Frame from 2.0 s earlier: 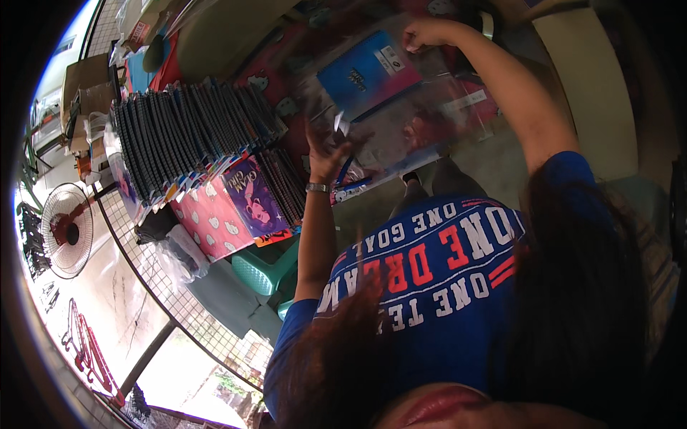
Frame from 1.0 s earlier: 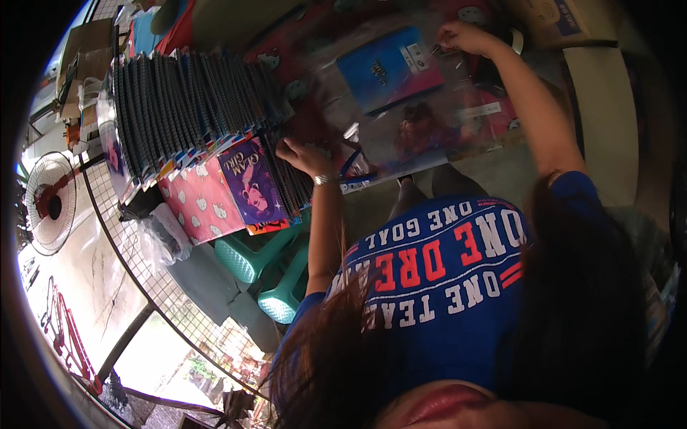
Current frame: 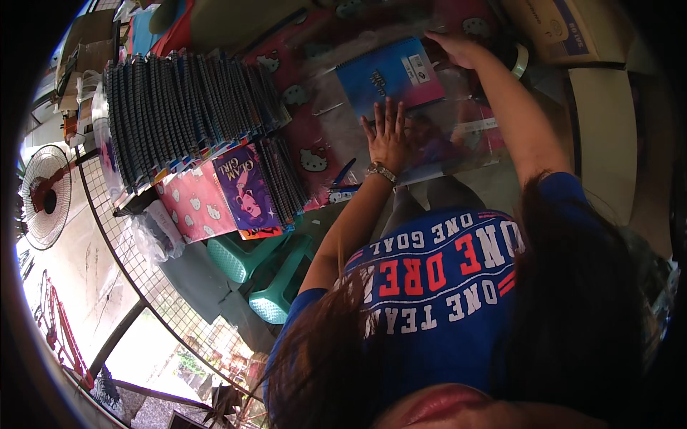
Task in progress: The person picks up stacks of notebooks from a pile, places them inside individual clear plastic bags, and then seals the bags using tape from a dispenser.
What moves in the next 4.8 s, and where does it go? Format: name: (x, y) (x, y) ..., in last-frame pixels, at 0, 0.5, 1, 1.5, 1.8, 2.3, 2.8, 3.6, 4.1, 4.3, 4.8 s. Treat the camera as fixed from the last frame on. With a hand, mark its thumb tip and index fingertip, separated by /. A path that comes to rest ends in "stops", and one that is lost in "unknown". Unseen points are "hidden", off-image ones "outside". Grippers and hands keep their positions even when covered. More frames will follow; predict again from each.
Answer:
clear plastic wrapping bag: (390, 82) (385, 81) (380, 72) (378, 73) (392, 74) (389, 80) (388, 80) (399, 80) (391, 73) (397, 72) (386, 70)
left hand: (417, 133)/(401, 103) (413, 137)/(399, 105) (411, 137)/(401, 106) (387, 116)/(386, 102) (371, 79)/(370, 58) (355, 38)/(354, 27) (338, 122)/(327, 101) (374, 92)/(369, 87) (379, 94)/(373, 94) (385, 100)/(373, 82) (386, 120)/(372, 84)
right hand: (428, 32)/(423, 41) (405, 31)/(411, 36) (363, 19)/(364, 15) (371, 26)/(368, 22) (394, 83)/(393, 81) (387, 85)/(383, 79) (385, 86)/(381, 80) (381, 136)/(387, 107) (451, 93)/(460, 80) (507, 93)/(503, 94) (422, 91)/(422, 98)

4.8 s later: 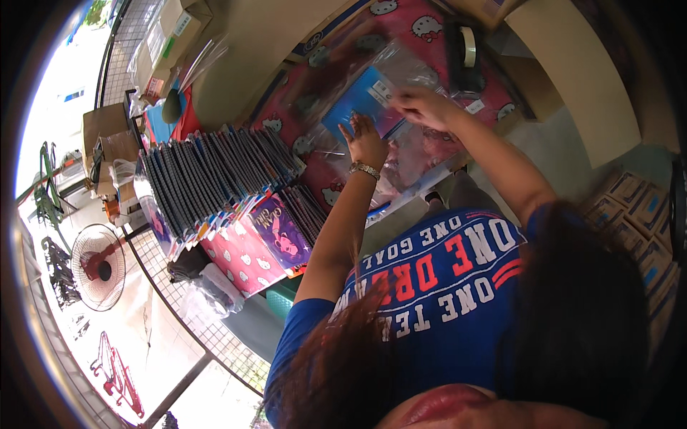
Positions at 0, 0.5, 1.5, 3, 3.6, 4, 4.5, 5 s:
stack of spiral notebooks with blue and pink cover: (365, 107) (365, 107) (386, 136) (390, 137) (388, 132) (385, 133) (384, 131) (386, 142)
clear plastic wrapping bag: (370, 98) (368, 99) (385, 126) (388, 122) (389, 116) (385, 118) (379, 116) (388, 127)
left hand: (386, 141)/(363, 114) (390, 144)/(374, 119) (323, 109)/(340, 126) (417, 182)/(388, 136) (421, 169)/(410, 132) (416, 170)/(406, 132) (420, 166)/(409, 128) (391, 176)/(365, 133)
right hand: (399, 105)/(402, 110) (383, 114)/(387, 101) (406, 109)/(421, 98) (473, 77)/(471, 80) (462, 96)/(459, 103) (446, 112)/(449, 117) (394, 131)/(408, 110) (414, 148)/(418, 125)

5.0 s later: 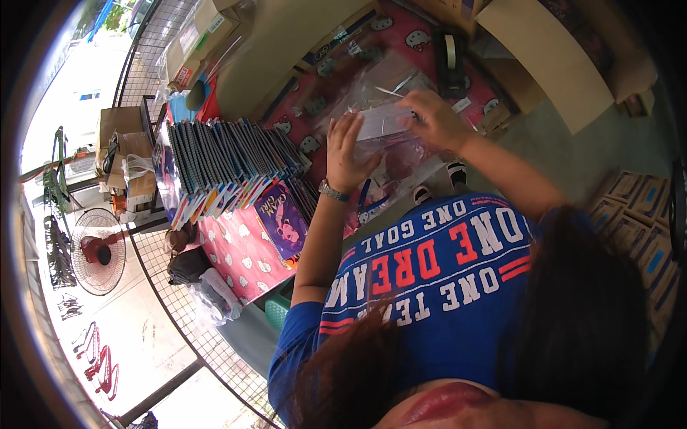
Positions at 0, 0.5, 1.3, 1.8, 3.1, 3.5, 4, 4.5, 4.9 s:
left hand: (384, 155)/(360, 114) (374, 123)/(354, 108) (404, 145)/(381, 134) (401, 145)/(384, 134) (403, 144)/(382, 130) (373, 148)/(372, 138) (362, 112)/(364, 107) (359, 116)/(361, 104) (365, 123)/(367, 108)
right hand: (402, 123)/(403, 105) (393, 97)/(389, 90) (375, 86)/(377, 85) (360, 113)/(356, 112) (385, 115)/(374, 67) (396, 93)/(404, 79) (377, 82)/(368, 75) (387, 100)/(383, 56) (386, 104)/(372, 68)

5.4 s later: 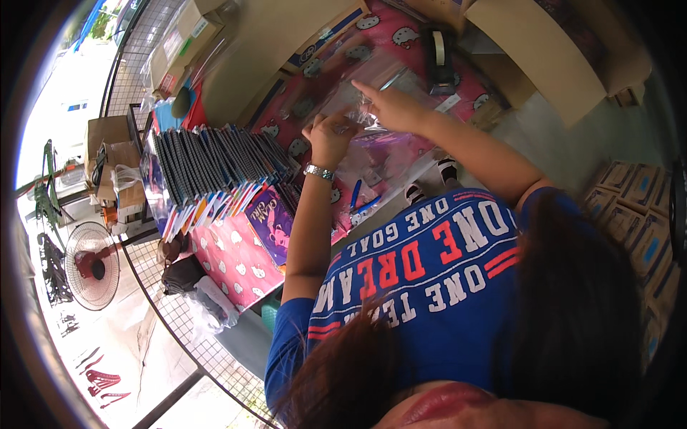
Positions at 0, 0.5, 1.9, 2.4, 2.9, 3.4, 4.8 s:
stack of spiral notebooks with blue and pink cover: (376, 123) (371, 122) (362, 138) (360, 142) (361, 144) stops
clear plastic wrapping bag: (371, 112) (369, 109) (356, 122) (354, 127) (355, 129) (353, 130) (359, 138)
left hand: (359, 129)/(353, 117) (350, 118)/(347, 114) (360, 160)/(336, 142) (307, 156)/(311, 142) (347, 153)/(325, 131) (338, 161)/(333, 157) (354, 165)/(352, 153)
right hand: (369, 104)/(360, 79) (446, 93)/(445, 95) (400, 148)/(382, 105) (397, 107)/(383, 96) (386, 128)/(365, 112) (386, 126)/(366, 111) (380, 159)/(375, 144)

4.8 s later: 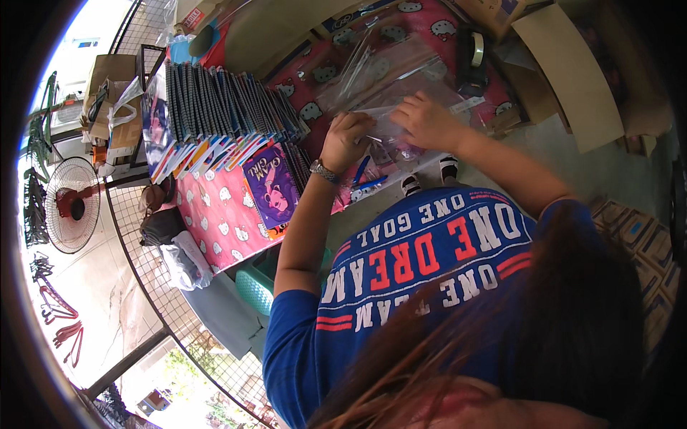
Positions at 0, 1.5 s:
left hand: (371, 139)/(372, 126) (365, 107)/(359, 98)
right hand: (399, 138)/(397, 122) (386, 111)/(394, 110)

